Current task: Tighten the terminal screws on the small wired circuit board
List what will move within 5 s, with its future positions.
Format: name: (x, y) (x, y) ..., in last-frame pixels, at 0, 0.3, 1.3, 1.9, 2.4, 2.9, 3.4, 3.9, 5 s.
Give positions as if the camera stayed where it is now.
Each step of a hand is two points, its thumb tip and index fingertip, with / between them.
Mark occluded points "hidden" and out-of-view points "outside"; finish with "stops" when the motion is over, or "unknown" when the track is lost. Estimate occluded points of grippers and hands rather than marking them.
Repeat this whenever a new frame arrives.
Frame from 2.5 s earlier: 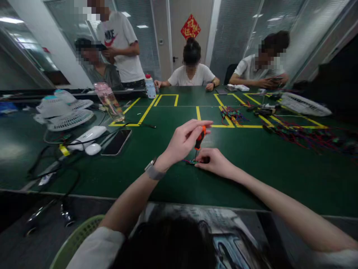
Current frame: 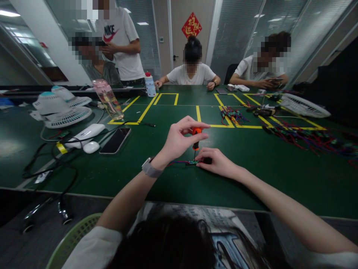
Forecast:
left hand: (208, 135)/(210, 127) (206, 130)/(211, 123) (206, 130)/(208, 124) (205, 130)/(207, 126) (206, 132)/(208, 127) (206, 131)/(210, 125) (206, 130)/(208, 126) (197, 122)/(205, 117) (206, 131)/(210, 124)

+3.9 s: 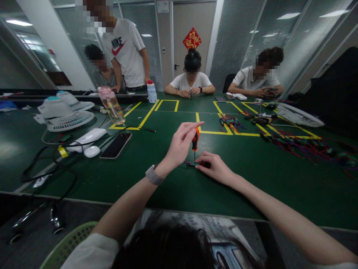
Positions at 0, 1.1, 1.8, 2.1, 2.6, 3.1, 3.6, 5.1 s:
left hand: (197, 130)/(204, 125) (205, 139)/(209, 132) (200, 137)/(210, 124) (206, 139)/(205, 132) (201, 133)/(205, 128) (198, 131)/(200, 127) (199, 132)/(201, 129) (203, 136)/(206, 127)

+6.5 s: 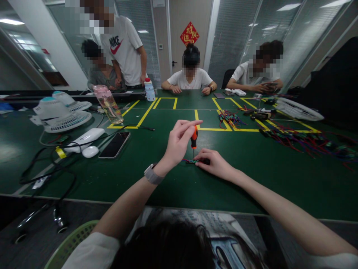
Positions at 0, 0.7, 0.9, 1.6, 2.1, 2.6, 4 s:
left hand: (195, 127)/(202, 123) (200, 133)/(206, 125) (198, 131)/(205, 126) (200, 132)/(206, 123) (199, 131)/(201, 121) (197, 129)/(198, 118) (196, 129)/(205, 120)

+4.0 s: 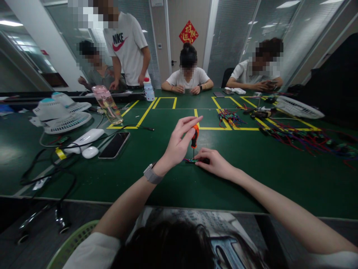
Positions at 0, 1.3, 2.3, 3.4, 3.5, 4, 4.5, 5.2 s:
left hand: (194, 128)/(203, 120) (201, 133)/(204, 123) (195, 129)/(203, 119) (198, 131)/(202, 125) (193, 128)/(203, 121) (194, 128)/(201, 118) (196, 129)/(200, 121) (192, 128)/(200, 118)

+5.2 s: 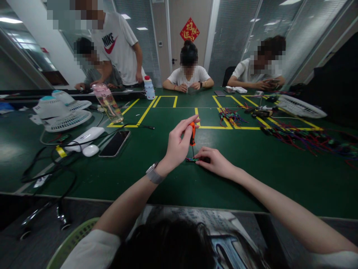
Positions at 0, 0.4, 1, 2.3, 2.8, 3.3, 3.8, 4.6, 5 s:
left hand: (193, 126)/(201, 116) (194, 126)/(200, 116) (199, 128)/(200, 121) (197, 129)/(200, 121) (196, 128)/(203, 120) (195, 128)/(203, 117) (197, 129)/(202, 120) (202, 132)/(204, 125) (199, 130)/(203, 122)

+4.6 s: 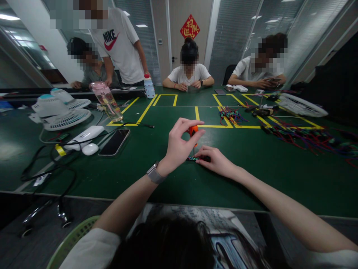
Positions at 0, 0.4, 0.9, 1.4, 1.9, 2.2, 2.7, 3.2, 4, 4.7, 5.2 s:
left hand: (203, 131)/(204, 123) (199, 128)/(203, 121) (197, 127)/(204, 118) (196, 127)/(203, 119) (199, 128)/(202, 119) (195, 127)/(203, 116) (193, 126)/(203, 117) (195, 126)/(203, 116) (196, 127)/(204, 117) (201, 130)/(204, 119) (200, 130)/(203, 120)

